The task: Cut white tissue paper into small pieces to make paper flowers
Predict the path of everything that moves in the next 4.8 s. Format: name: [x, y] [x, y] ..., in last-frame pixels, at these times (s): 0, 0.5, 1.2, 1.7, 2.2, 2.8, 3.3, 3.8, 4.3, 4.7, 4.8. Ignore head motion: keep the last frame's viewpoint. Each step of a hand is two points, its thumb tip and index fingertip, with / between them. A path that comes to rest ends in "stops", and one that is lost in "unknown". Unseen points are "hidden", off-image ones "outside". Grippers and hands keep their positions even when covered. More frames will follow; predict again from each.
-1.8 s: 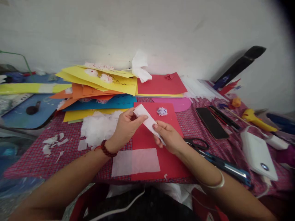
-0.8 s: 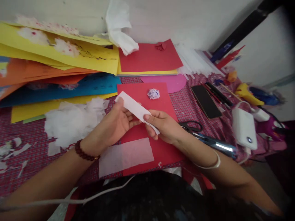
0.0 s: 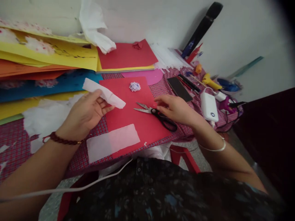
white tissue paper strip: [104, 93] [96, 90] [80, 85] [82, 87] [83, 83] [80, 82] [71, 83] [74, 79] [87, 84] [98, 89] [96, 88]
black-handled scissors: [157, 114] [157, 112] [138, 101] [136, 104] [135, 105] [136, 104] [134, 105] [134, 103] stops
left hand: [103, 91]/[102, 92] [95, 88]/[92, 92] [68, 79]/[65, 76] [70, 80]/[69, 76] [75, 75]/[78, 80] [87, 80]/[85, 78] [97, 88]/[89, 72] [95, 85]/[83, 64] [104, 90]/[96, 74] [116, 96]/[112, 86] [116, 96]/[111, 83]
right hand: [156, 107]/[150, 103] [167, 120]/[161, 109] [147, 109]/[129, 105] [143, 110]/[129, 110] [146, 112]/[129, 110] [147, 108]/[130, 109] [146, 109]/[129, 110] [146, 107]/[129, 111] [147, 106]/[127, 109] [145, 106]/[129, 111] [144, 106]/[130, 111]

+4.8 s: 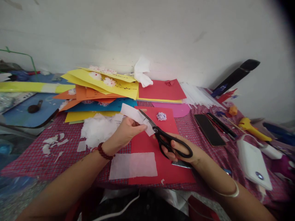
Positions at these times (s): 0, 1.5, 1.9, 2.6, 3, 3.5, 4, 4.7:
white tissue paper strip: [137, 117] [149, 128] [141, 123] [112, 122] [92, 126] [99, 125] [98, 126] [102, 127]
black-handled scissors: [162, 134] [165, 136] [163, 133] [140, 149] [117, 152] [123, 144] [129, 146] [128, 146]
left hand: [150, 126]/[148, 115] [149, 127]/[148, 128] [142, 121]/[140, 117] [110, 126]/[108, 107] [97, 131]/[97, 112] [97, 125]/[97, 113] [102, 119]/[102, 113] [106, 121]/[106, 117]
right hand: [172, 142]/[156, 141] [174, 142]/[160, 146] [174, 142]/[157, 141] [140, 170]/[135, 150] [112, 168]/[117, 157] [120, 155]/[126, 152] [127, 162]/[125, 147] [126, 162]/[124, 148]

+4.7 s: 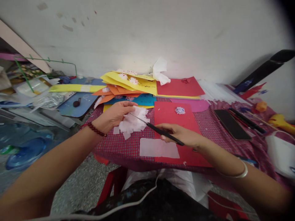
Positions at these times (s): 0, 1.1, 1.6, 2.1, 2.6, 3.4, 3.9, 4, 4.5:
white tissue paper strip: [134, 114] [135, 115] [132, 116] [130, 117] [128, 119] [128, 120] [128, 120] [128, 120] [125, 110]
black-handled scissors: [156, 129] [153, 128] [153, 124] [154, 121] [152, 122] [152, 123] [151, 123] [152, 123] [154, 125]
left hand: [137, 109]/[137, 107] [136, 111]/[135, 107] [132, 97]/[138, 105] [132, 114]/[133, 118] [127, 118]/[123, 119] [128, 122]/[125, 120] [130, 122]/[123, 123] [130, 122]/[124, 122] [123, 113]/[118, 112]
right hand: [157, 138]/[151, 131] [154, 136]/[149, 130] [156, 128]/[156, 132] [157, 124]/[156, 128] [155, 126]/[155, 129] [155, 127]/[155, 130] [154, 128]/[154, 130] [154, 129]/[154, 130] [160, 131]/[157, 135]

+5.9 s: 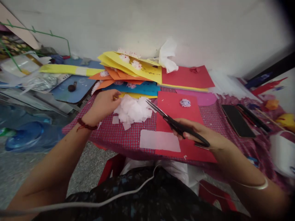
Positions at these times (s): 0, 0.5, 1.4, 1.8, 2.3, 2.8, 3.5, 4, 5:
white tissue paper strip: [159, 141] [159, 141] [159, 141] [159, 141] [162, 144] [164, 141] [181, 129] [181, 120] [191, 109]
black-handled scissors: [174, 123] [186, 136] [202, 121] stops
blue utility knife: [252, 161] [252, 161] [252, 161] [252, 161] [252, 161] [238, 154] [225, 123] [247, 128] [247, 128]
left hand: [122, 99]/[122, 97] [162, 121]/[168, 111] [147, 144]/[152, 140] [156, 137]/[158, 134] [159, 139]/[163, 131] [170, 134]/[168, 133] [187, 125]/[194, 114] [184, 119]/[184, 113] [177, 104]/[175, 103]
right hand: [181, 136]/[170, 128] [192, 148]/[177, 133] [211, 130]/[206, 119] [183, 138]/[178, 130] [173, 135]/[172, 137] [209, 150]/[202, 143] [216, 123]/[213, 118] [187, 116]/[184, 116] [210, 109]/[203, 111]

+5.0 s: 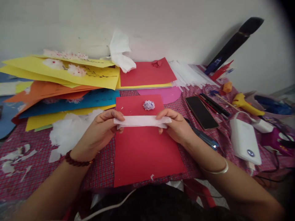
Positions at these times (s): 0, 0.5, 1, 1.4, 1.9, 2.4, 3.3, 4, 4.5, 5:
white tissue paper strip: [142, 122] [143, 121] [143, 120] [143, 118] [142, 118] [140, 120] [138, 127] [140, 149] [132, 144] [121, 116]
blue utility knife: [201, 135] [201, 135] [201, 135] [201, 135] [201, 135] [201, 135] [201, 135] [201, 135] [201, 135] [195, 117]
left hand: [124, 120]/[121, 119] [120, 122]/[119, 122] [123, 119]/[117, 124] [125, 118]/[121, 108] [126, 121]/[121, 116] [122, 122]/[119, 116] [122, 116]/[118, 107] [136, 135]/[141, 139] [143, 143]/[136, 138] [132, 116]/[122, 116]
right hand: [161, 118]/[159, 119] [165, 117]/[164, 119] [163, 117]/[165, 121] [162, 117]/[163, 120] [161, 118]/[161, 119] [166, 116]/[161, 124] [145, 133]/[152, 134] [151, 155]/[159, 157] [170, 143]/[169, 140] [194, 124]/[192, 114]

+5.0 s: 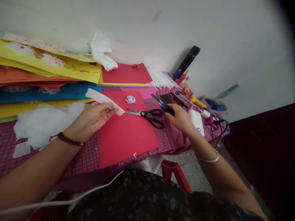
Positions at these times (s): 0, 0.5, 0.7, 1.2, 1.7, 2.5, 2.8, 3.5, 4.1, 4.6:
white tissue paper strip: [106, 101] [104, 105] [99, 103] [97, 102] [91, 99] [83, 94] [89, 95] [94, 98] [102, 100] [105, 101]
black-handled scissors: [147, 115] [147, 115] [145, 115] [145, 116] [142, 108] [122, 111] [125, 110] [122, 108] stops
blue utility knife: [165, 107] [141, 91] [147, 94] stops
left hand: [116, 103]/[107, 103] [112, 107]/[106, 104] [108, 102]/[101, 102] [106, 100]/[99, 100] [99, 96]/[89, 98] [87, 93]/[84, 88] [98, 96]/[92, 91] [110, 102]/[106, 95] [116, 109]/[114, 99] [102, 94]/[107, 100]
right hand: [165, 112]/[164, 105] [147, 95]/[145, 90] [154, 117]/[151, 111] [155, 121]/[147, 111] [148, 118]/[144, 106] [141, 118]/[126, 118] [143, 117]/[126, 118] [138, 112]/[126, 118] [138, 110]/[123, 119] [140, 109]/[130, 119]

